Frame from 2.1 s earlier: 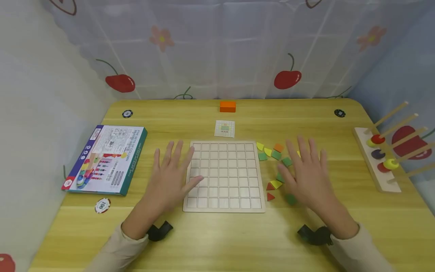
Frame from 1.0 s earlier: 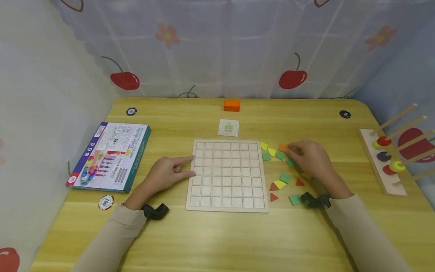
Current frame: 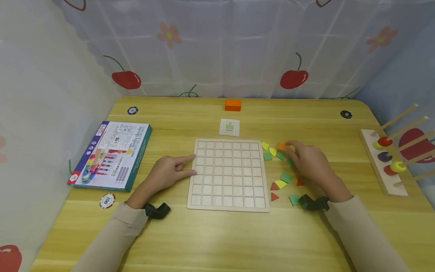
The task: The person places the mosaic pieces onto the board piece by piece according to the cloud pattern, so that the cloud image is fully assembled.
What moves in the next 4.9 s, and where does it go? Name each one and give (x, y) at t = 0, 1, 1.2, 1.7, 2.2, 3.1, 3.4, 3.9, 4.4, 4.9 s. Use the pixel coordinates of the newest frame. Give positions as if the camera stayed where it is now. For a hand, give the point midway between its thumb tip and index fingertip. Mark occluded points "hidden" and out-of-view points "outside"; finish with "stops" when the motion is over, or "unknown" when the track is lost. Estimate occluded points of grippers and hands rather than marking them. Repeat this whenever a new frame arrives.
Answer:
orange square tile: (281, 147) (234, 152) (230, 152) stops
right hand: (286, 148) (239, 152) (235, 151) (233, 152) (233, 152) (238, 152) (255, 154) (309, 159) (320, 167) (318, 168)

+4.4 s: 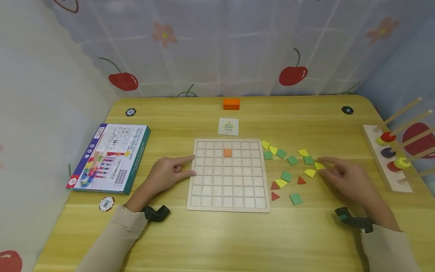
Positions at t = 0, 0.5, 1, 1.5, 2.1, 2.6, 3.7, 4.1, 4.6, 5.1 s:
yellow quarter-circle tile: (319, 166) (319, 166) (315, 164) (290, 163) (256, 155) (238, 153) stops
right hand: (321, 165) (319, 166) (316, 165) (291, 164) (256, 157) (237, 154) (235, 153) (243, 151) (284, 158) (316, 173)

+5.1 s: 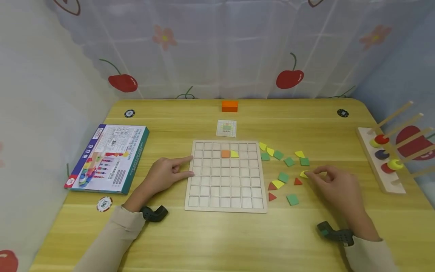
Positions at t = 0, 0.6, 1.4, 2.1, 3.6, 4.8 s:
yellow quarter-circle tile: (304, 175) (305, 173) (305, 173) (268, 167) (244, 162) (244, 163)
right hand: (312, 174) (306, 175) (305, 174) (268, 170) (246, 164) (257, 158)

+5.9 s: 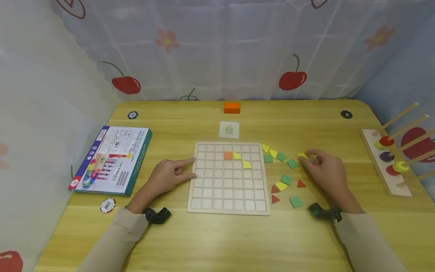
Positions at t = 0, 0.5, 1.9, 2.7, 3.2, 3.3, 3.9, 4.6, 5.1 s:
yellow quarter-circle tile: (302, 155) (303, 156) (265, 173) (248, 174) stops
right hand: (304, 156) (304, 157) (265, 176) (248, 175) (248, 175) (248, 175) (263, 165) (279, 154) (274, 153)

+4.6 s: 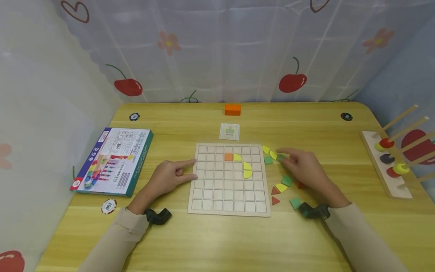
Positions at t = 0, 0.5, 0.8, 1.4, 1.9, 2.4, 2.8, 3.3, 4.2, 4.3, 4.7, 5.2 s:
yellow quarter-circle tile: (273, 155) (272, 154) (273, 153) (275, 153) (269, 147) (238, 153) (221, 157) stops
right hand: (279, 155) (274, 155) (274, 155) (275, 154) (269, 148) (238, 154) (223, 158) (222, 157) (224, 156) (225, 155) (250, 148) (273, 150)

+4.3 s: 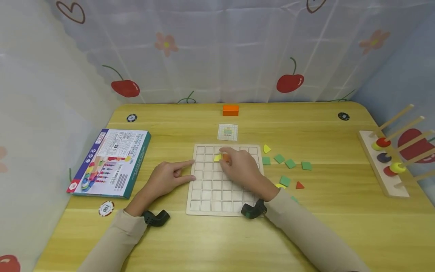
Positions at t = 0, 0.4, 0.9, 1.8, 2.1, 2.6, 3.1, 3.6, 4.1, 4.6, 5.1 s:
yellow quarter-circle tile: (266, 149) (266, 149) (266, 149) (266, 150) (264, 146) (243, 148) (217, 158) (209, 165) stops
right hand: (223, 156) (248, 148) (271, 150) (269, 152) (267, 148) (246, 150) (221, 158) (213, 165) (211, 165) (213, 164) (241, 158)

